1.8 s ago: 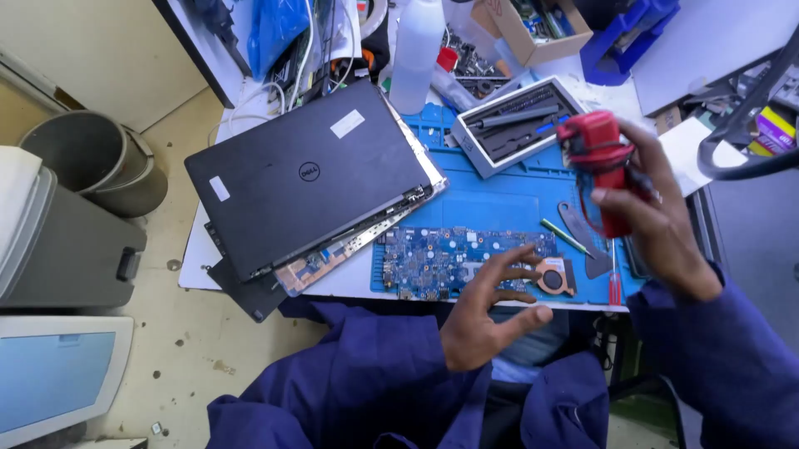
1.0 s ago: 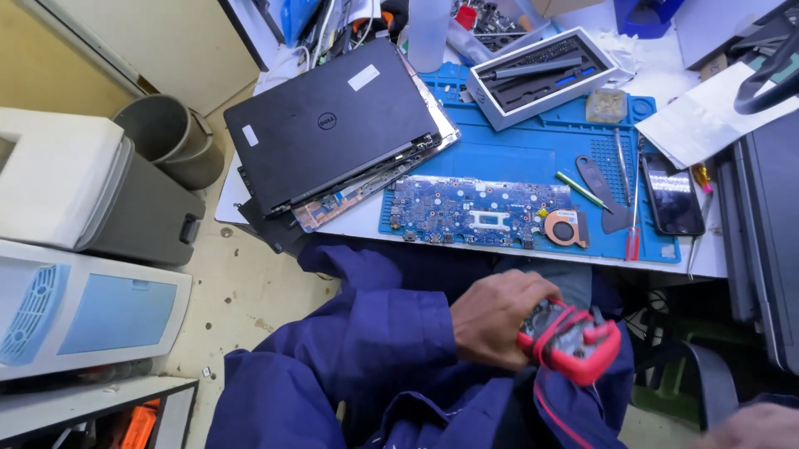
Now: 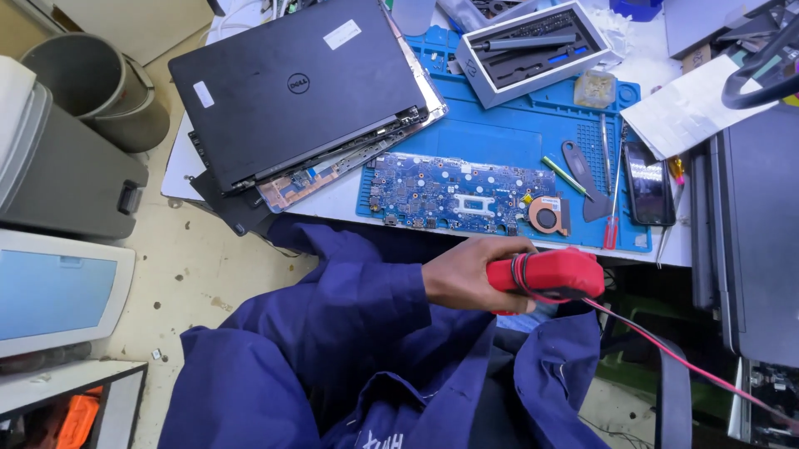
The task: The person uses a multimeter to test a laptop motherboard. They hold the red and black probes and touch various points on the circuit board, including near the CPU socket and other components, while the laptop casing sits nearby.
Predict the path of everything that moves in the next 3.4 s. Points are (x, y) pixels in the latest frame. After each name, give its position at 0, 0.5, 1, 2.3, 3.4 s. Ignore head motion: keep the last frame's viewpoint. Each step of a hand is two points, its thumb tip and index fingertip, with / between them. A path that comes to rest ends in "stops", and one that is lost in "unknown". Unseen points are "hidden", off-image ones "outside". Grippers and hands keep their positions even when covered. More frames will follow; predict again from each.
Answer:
red digital multimeter: (544, 274) (537, 325) (539, 304) (524, 218) (618, 293)
left hand: (530, 309)/(552, 273) (523, 307)/(537, 293) (520, 279)/(530, 296) (497, 215)/(515, 209) (614, 332)/(651, 257)
right hand: (573, 338)/(573, 337) (545, 327)/(553, 326) (580, 295)/(537, 274) unknown

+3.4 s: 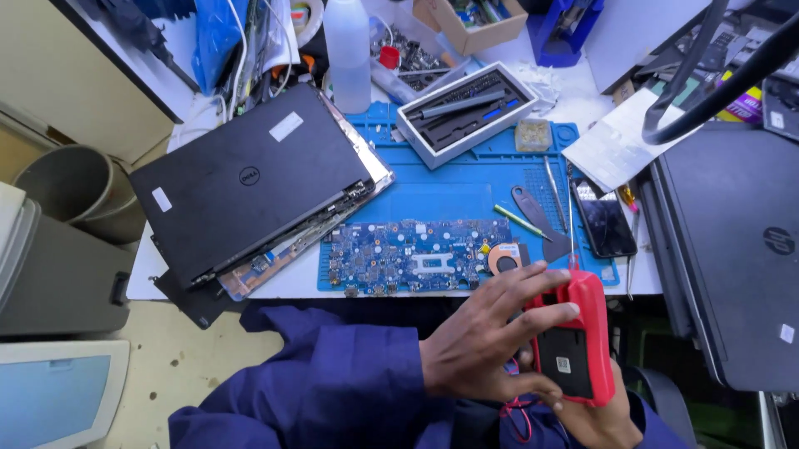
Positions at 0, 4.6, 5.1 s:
red digital multimeter: (572, 339) (500, 159) (500, 159)
left hand: (560, 388)/(572, 309) (665, 375)/(686, 387) (655, 378)/(664, 372)

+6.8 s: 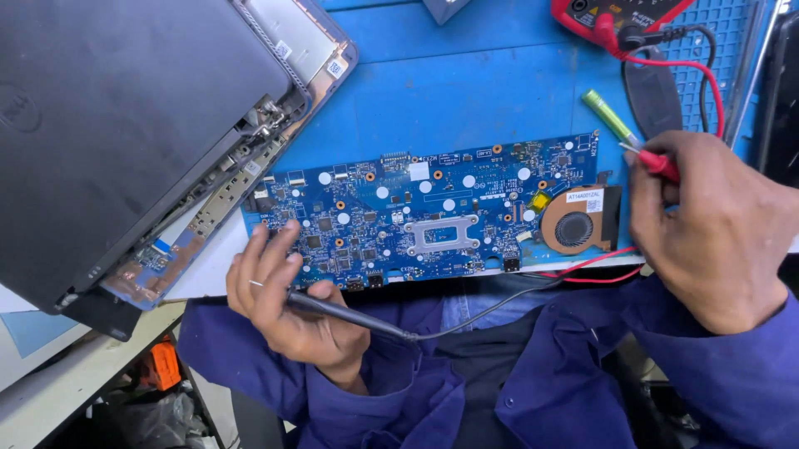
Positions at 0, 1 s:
small green screwdriver: (611, 120) (640, 85)
right hand: (642, 155)/(655, 151) (629, 163)/(643, 127)

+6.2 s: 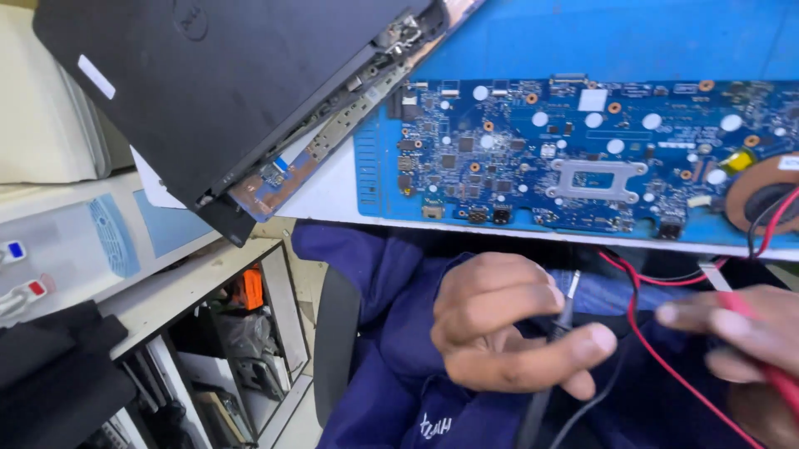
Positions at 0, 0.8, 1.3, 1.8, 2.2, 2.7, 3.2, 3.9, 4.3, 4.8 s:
red test probe with lead: (762, 349) (592, 427) outside outside (781, 418) (673, 357) (370, 344) outside (478, 431) outside
black test probe with lead: (549, 368) (495, 387) (446, 304) outside outside (560, 423) (432, 393) outside outside outside
left hand: (580, 385)/(588, 339) (533, 339)/(511, 323) (445, 246)/(431, 248) outside outside (589, 419)/(589, 431) (472, 363)/(438, 375) outside outside outside
right hand: (737, 329)/(678, 319) outside/(571, 430) outside/(740, 374) outside (743, 346)/(792, 351) (723, 333)/(749, 345) (766, 412)/(741, 394) outside outside outside

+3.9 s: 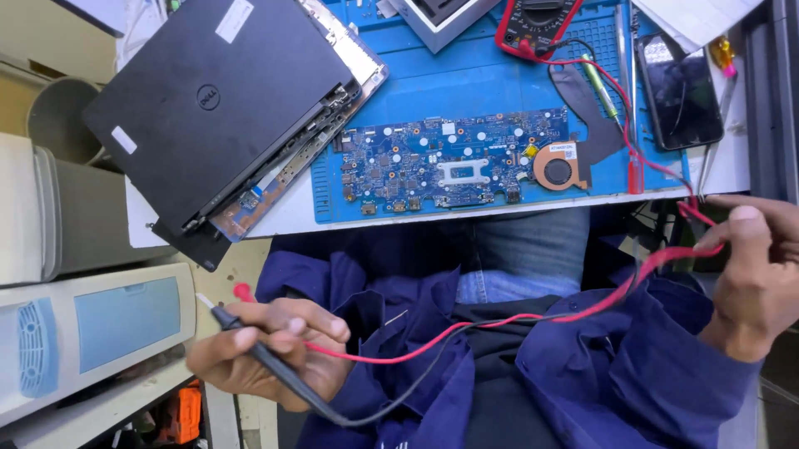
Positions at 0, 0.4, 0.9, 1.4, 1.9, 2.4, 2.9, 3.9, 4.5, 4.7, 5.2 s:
red test probe with lead: (256, 306) (400, 286) (379, 263) (398, 290) (399, 256) (379, 258) (387, 281) (352, 251) (334, 244) (322, 241) (315, 273)
black test probe with lead: (268, 358) (461, 340) (594, 217) (427, 270) (520, 324) (661, 261) hidden hidden hidden hidden hidden
left hand: (296, 355)/(246, 338) (471, 320)/(463, 321) (405, 338)/(452, 320) (503, 362)/(509, 367) (504, 285)/(507, 259) (482, 343)/(471, 315) (491, 373)/(488, 342) (439, 247)/(436, 240) (431, 226)/(418, 220) (412, 241)/(397, 217) (341, 384)/(389, 283)
right hand: (746, 207)/(713, 202) (534, 399)/(503, 302) (650, 269)/(605, 247) (527, 351)/(468, 324) (529, 313)/(557, 314) (711, 233)/(684, 222) (486, 333)/(473, 320) (495, 354)/(444, 372) (500, 375)/(505, 371) (764, 345)/(710, 314) (771, 333)/(757, 319)

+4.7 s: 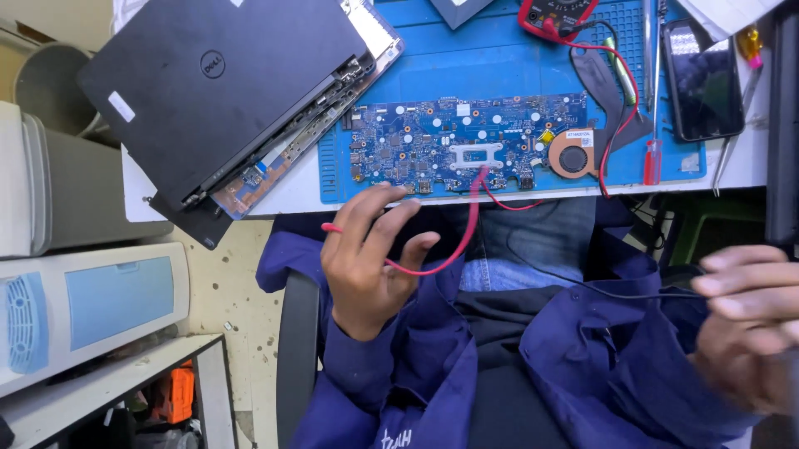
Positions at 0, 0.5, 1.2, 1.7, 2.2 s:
red test probe with lead: (340, 231) (339, 265) (521, 323) (584, 335) (468, 263)
black test probe with lead: hidden hidden (546, 273) (581, 269) (583, 252)
left hand: (434, 234)/(418, 209) (367, 382)/(412, 278) (526, 433)/(548, 424) (589, 372)/(590, 331) (485, 262)/(511, 255)
right hand: (783, 351)/(725, 317) (785, 339)/(769, 324) (518, 311)/(513, 272) (566, 298)/(575, 292) (597, 312)/(572, 264)

